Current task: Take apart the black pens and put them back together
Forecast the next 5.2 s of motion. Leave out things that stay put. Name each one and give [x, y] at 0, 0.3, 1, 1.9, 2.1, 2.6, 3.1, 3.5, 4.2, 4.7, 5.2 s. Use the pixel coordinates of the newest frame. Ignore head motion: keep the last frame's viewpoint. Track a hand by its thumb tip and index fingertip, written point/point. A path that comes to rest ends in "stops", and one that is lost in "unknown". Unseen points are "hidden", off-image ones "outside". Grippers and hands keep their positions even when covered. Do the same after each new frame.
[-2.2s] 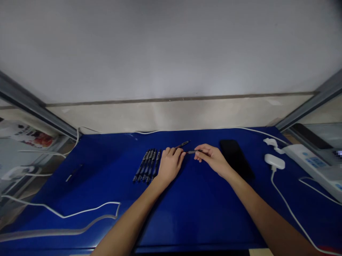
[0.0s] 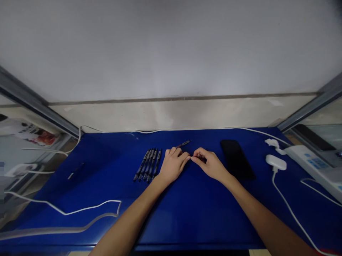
black pen with red refill: [190, 156] [192, 158] [190, 156] [197, 151] [188, 147] [190, 171] [195, 159] [203, 156] [211, 154] stops
left hand: [189, 158]/[189, 157] [191, 160]/[192, 155] [189, 157]/[189, 156] [188, 155]/[191, 153] [181, 147]/[180, 144] [194, 156]/[194, 167] [195, 158]/[200, 167] [199, 163]/[200, 173] [184, 151]/[198, 170] stops
right hand: [193, 157]/[195, 160] [195, 155]/[196, 159] [192, 157]/[194, 160] [208, 142]/[210, 157] [202, 146]/[200, 154] [198, 151]/[200, 164] [202, 147]/[198, 148] [214, 139]/[204, 146] [224, 139]/[222, 154] stops

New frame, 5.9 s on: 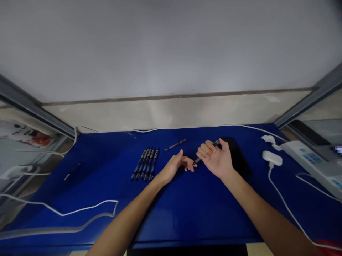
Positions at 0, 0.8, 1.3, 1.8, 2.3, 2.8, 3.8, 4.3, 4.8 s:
black pen with red refill: [206, 152] [207, 152] [207, 152] [207, 153] [207, 153] [206, 152] [183, 161] [154, 162] [154, 161]
left hand: [182, 149]/[194, 168] [182, 149]/[195, 166] [182, 149]/[195, 166] [180, 148]/[196, 166] [179, 148]/[196, 166] [187, 152]/[196, 167] [184, 149]/[184, 149] [158, 149]/[157, 147] [159, 153]/[157, 145]
right hand: [218, 138]/[217, 151] [219, 137]/[217, 151] [220, 136]/[218, 151] [218, 137]/[218, 151] [218, 137]/[218, 151] [221, 134]/[216, 149] [180, 171]/[187, 177] [183, 165]/[191, 173] [183, 164]/[192, 172]

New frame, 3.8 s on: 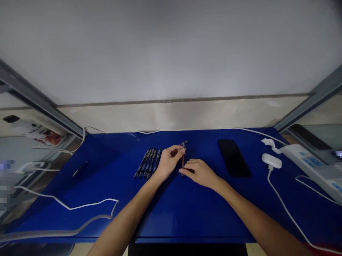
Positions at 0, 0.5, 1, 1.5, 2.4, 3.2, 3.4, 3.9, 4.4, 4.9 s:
black pen with red refill: [183, 159] [156, 161] [156, 160] [158, 159] hidden [158, 153] stops
black pen with red refill: [177, 146] [177, 146] [177, 146] [177, 146] [178, 147] [182, 160] [181, 159] [179, 162] [181, 159] [181, 160]
left hand: [185, 149]/[185, 149] [160, 149]/[159, 147] [161, 153]/[159, 145] [162, 154]/[163, 146] [171, 152]/[172, 152] [183, 161]/[183, 159] [182, 161]/[180, 160] [184, 164]/[181, 165] [183, 161]/[179, 162] [183, 162]/[180, 163]
right hand: [181, 170]/[187, 176] [183, 164]/[192, 173] [184, 164]/[192, 172] [184, 164]/[191, 172] [184, 164]/[188, 170] [192, 153]/[191, 158] [190, 154]/[189, 159] [187, 163]/[186, 167] [188, 160]/[185, 159] [189, 156]/[186, 158]

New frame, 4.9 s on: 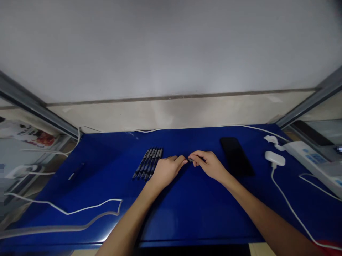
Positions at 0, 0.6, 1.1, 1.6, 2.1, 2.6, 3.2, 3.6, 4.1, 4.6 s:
black pen with red refill: [184, 160] [182, 158] [180, 158] [175, 156] stops
pen grip and tip section: [191, 160] [190, 158] [191, 156] [207, 144] [203, 151] stops
left hand: [186, 162]/[181, 162] [183, 159]/[179, 163] [183, 159]/[178, 162] [177, 155]/[172, 162] [177, 155]/[175, 160] [179, 155]/[174, 160] [176, 152]/[170, 162] stops
right hand: [192, 156]/[189, 158] [191, 158]/[188, 148] [193, 155]/[190, 146] [208, 141]/[205, 142] [199, 149]/[197, 152] [194, 152]/[193, 155] [196, 152]/[195, 155] [195, 153]/[194, 155] [196, 152]/[195, 159] [196, 152]/[196, 158]

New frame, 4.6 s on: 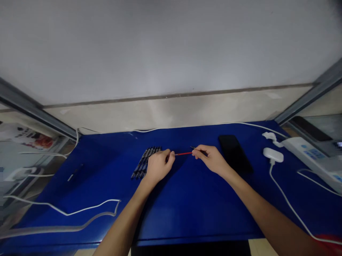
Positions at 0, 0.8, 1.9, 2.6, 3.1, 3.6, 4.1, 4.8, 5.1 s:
black pen with red refill: [171, 155] [179, 160] [177, 154] [184, 159] [183, 158] [183, 161] [185, 160] stops
pen grip and tip section: [198, 149] [196, 149] [195, 148] [190, 157] hidden hidden hidden hidden hidden
left hand: [173, 152]/[169, 162] [184, 160]/[178, 164] [179, 155]/[173, 159] [185, 162]/[184, 160] [184, 161]/[182, 162] [187, 164]/[185, 160] [186, 163]/[183, 163] stops
right hand: [194, 150]/[193, 157] [187, 158]/[189, 165] [196, 147]/[194, 147] [187, 156]/[189, 162] [187, 156]/[191, 159] [189, 155]/[194, 165] [188, 157]/[191, 164] [189, 156]/[195, 164] [190, 153]/[202, 162]

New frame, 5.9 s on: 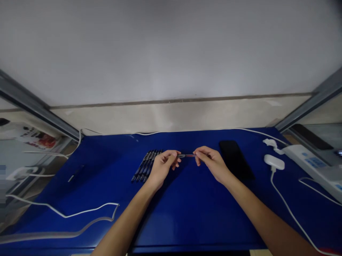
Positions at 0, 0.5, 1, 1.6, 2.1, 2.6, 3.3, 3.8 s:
black pen with red refill: [188, 155] [199, 160] [200, 162] stops
left hand: [178, 153]/[181, 154] [193, 166]/[195, 175] [182, 156]/[197, 171] [178, 154]/[196, 170] stops
right hand: [196, 152]/[194, 154] [211, 142]/[203, 152] [210, 145]/[214, 156] stops

